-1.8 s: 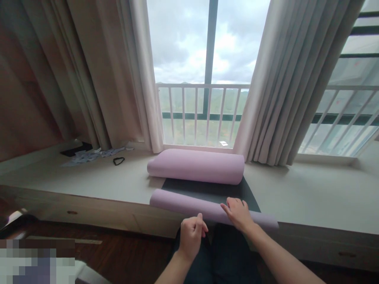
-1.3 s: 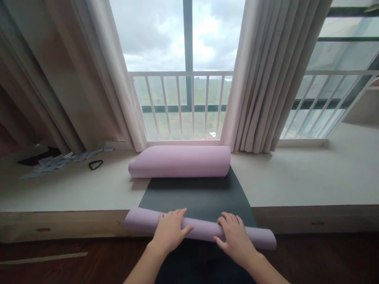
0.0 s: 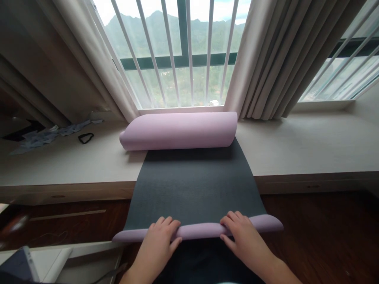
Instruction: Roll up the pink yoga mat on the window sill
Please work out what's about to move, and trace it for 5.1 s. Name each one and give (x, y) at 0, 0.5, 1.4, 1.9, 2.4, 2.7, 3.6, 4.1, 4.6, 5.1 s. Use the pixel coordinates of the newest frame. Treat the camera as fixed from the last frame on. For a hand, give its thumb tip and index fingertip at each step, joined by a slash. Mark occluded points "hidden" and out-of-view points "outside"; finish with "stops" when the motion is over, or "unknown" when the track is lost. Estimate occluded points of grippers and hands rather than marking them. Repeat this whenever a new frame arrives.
left hand: (177, 236)/(180, 231) (176, 238)/(182, 226) (179, 231)/(182, 234) (181, 228)/(185, 232) (189, 232)/(181, 235) (190, 233)/(180, 237) (188, 230)/(185, 233) stops
right hand: (226, 233)/(221, 229) (224, 231)/(219, 221) (222, 229)/(219, 228) (222, 226)/(221, 233) (221, 228)/(217, 226) (218, 238)/(210, 221) (218, 233)/(209, 223) (218, 239)/(209, 223) (218, 236)/(209, 223) (218, 234)/(209, 222)

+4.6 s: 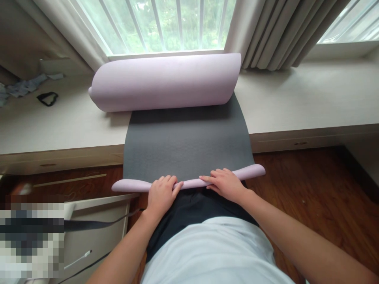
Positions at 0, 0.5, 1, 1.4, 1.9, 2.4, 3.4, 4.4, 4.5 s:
right hand: (208, 187)/(201, 178) (209, 185)/(200, 177) (208, 186)/(200, 174) (208, 185)/(199, 176) (209, 187)/(200, 177) (209, 185)/(213, 184) (209, 178)/(213, 183) (207, 177)/(212, 177) (207, 178)/(213, 178)

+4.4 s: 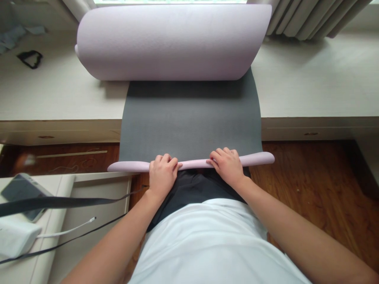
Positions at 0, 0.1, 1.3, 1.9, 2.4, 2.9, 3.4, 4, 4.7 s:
left hand: (180, 163)/(176, 167) (180, 164)/(176, 168) (181, 166)/(178, 163) (181, 160)/(179, 160) (181, 156)/(177, 159) (184, 161)/(181, 155) (185, 157)/(181, 155) (184, 151)/(180, 153) (188, 157)/(183, 148)
right hand: (208, 160)/(213, 160) (208, 161)/(214, 161) (209, 160)/(214, 159) (209, 157)/(212, 154) (210, 163)/(207, 154) (208, 156)/(207, 153) (208, 153)/(206, 151) (209, 157)/(205, 149) (205, 153)/(206, 148)

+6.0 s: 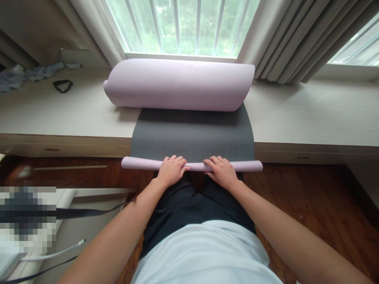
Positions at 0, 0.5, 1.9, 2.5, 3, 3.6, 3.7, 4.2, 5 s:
left hand: (189, 167)/(185, 167) (190, 169)/(188, 162) (190, 163)/(187, 161) (190, 167)/(187, 160) (189, 165)/(187, 160) (189, 163)/(186, 157) (188, 164)/(186, 156) (187, 163)/(187, 156) (188, 160)/(186, 155)
right hand: (206, 172)/(205, 162) (205, 170)/(205, 164) (205, 167)/(206, 161) (204, 166)/(205, 160) (204, 167)/(202, 158) (202, 163)/(201, 157) stops

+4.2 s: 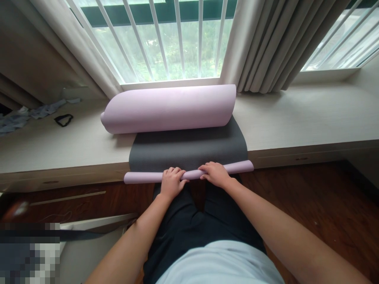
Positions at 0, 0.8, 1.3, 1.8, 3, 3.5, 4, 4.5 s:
left hand: (187, 180)/(186, 173) (187, 177)/(185, 172) (184, 177)/(185, 168) (185, 175)/(185, 169) (184, 173)/(185, 165) stops
right hand: (201, 177)/(199, 170) (201, 177)/(200, 170) (199, 175)/(200, 168) (199, 176)/(200, 169) (200, 171)/(200, 165) (200, 173)/(198, 164) (198, 169)/(195, 164) (198, 169)/(196, 164)

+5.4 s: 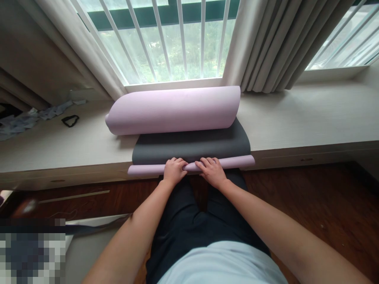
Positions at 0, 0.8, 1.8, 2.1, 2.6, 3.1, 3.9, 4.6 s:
left hand: (185, 170)/(187, 166) (185, 170)/(187, 162) (186, 168)/(187, 162) (187, 168)/(186, 159) (188, 166)/(188, 160) (189, 165)/(187, 159) (190, 163)/(185, 154) (194, 161)/(184, 153)
right hand: (201, 172)/(196, 162) (198, 167)/(196, 160) (199, 167)/(195, 159) (198, 165)/(194, 158) (198, 166)/(195, 157) (198, 166)/(194, 155) (194, 162)/(193, 151) (197, 162)/(195, 148)

